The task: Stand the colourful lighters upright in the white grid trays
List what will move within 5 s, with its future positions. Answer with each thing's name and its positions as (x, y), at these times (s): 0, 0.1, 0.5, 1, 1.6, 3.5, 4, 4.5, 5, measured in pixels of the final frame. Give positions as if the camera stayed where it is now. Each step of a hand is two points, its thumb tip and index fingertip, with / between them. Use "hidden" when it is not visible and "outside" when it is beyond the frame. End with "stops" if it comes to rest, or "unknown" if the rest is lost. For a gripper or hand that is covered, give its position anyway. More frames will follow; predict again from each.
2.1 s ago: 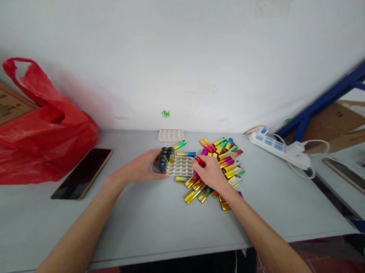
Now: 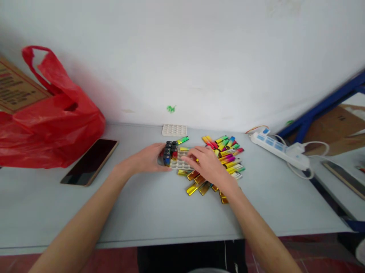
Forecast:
silver and gold lighter: (225, 201) (225, 201) (231, 200) (236, 154) (183, 148) (176, 158) stops
green and gold lighter: (221, 140) (221, 140) (221, 140) (221, 140) (221, 140) (221, 140) (223, 139) (221, 137) (202, 148)
right hand: (185, 158)/(189, 161) (207, 162)/(207, 164) (241, 204)/(234, 197) (237, 156)/(234, 153) (184, 143)/(187, 158) (172, 159)/(178, 156) (220, 141)/(229, 134) (218, 139)/(216, 137) (194, 143)/(205, 157)

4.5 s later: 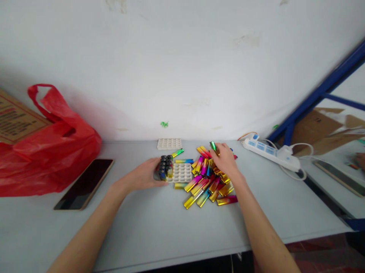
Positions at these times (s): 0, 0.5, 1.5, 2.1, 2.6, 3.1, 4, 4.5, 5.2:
green and gold lighter: (214, 147) (196, 161) (188, 162) (173, 173) (169, 176) stops
green and gold lighter: (177, 153) (177, 153) (177, 153) (177, 153) (177, 153) (185, 147) (192, 167) (194, 164) (184, 165)
right hand: (211, 150)/(210, 148) (188, 156)/(199, 169) (182, 162)/(184, 168) (169, 178)/(175, 178) (181, 158)/(178, 156) (184, 149)/(182, 148) (186, 155)/(193, 176) (191, 154)/(195, 173) (184, 160)/(185, 167)

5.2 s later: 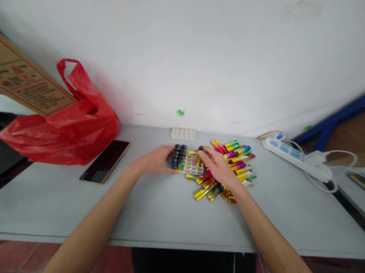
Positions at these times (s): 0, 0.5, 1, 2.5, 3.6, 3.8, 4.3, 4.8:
green and gold lighter: (199, 157) (190, 153) stops
blue and gold lighter: (193, 152) hidden hidden (197, 155) (210, 150) (206, 156) (206, 157) (201, 153)
right hand: (199, 152)/(198, 159) (190, 154)/(190, 152) (192, 156)/(192, 154) (200, 154)/(197, 151) (201, 145)/(200, 151) (196, 151)/(204, 164) (197, 153)/(205, 165) (196, 154)/(196, 159)

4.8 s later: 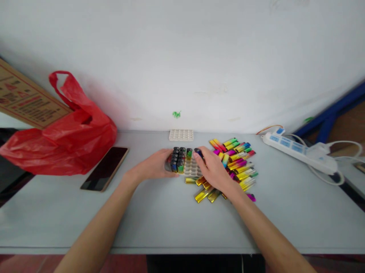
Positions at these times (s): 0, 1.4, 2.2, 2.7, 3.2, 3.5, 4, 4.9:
blue and gold lighter: (198, 153) (187, 154) stops
magenta and gold lighter: hidden hidden hidden (209, 164) (209, 147) (208, 145) (208, 157) (196, 159)
right hand: (194, 154)/(195, 159) (244, 188)/(238, 182) (208, 178)/(201, 174) (208, 169)/(204, 166) (210, 136)/(207, 147) (201, 143)/(204, 154) (201, 154)/(207, 164) (192, 159)/(195, 164)

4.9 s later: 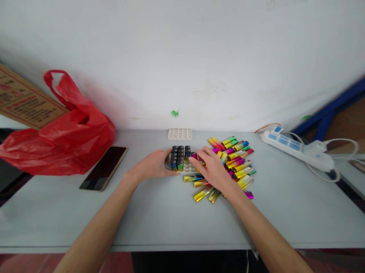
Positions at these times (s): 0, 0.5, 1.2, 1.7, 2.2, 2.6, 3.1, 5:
red and gold lighter: hidden hidden hidden hidden (227, 141) (227, 143) (218, 142) (209, 156)
right hand: (191, 157)/(193, 162) (187, 160)/(190, 161) (223, 142)/(222, 139) (214, 142)/(211, 135) (219, 142)/(216, 140) (222, 145)/(220, 142) (217, 141)/(222, 142) (207, 147)/(200, 158)

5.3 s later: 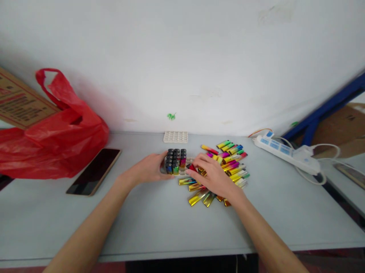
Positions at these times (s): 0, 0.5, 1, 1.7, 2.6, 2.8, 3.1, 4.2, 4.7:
red and gold lighter: (192, 166) (184, 164) stops
green and gold lighter: (224, 144) (224, 144) (223, 145) (225, 137) (207, 152) (207, 158) (206, 161) (189, 167) (187, 169)
right hand: (187, 168)/(193, 173) (183, 165)/(186, 167) (219, 148)/(215, 145) (225, 137)/(223, 140) (199, 149)/(202, 161) (194, 154)/(207, 167) (196, 158)/(205, 168) (188, 167)/(192, 174) (186, 170)/(188, 169)

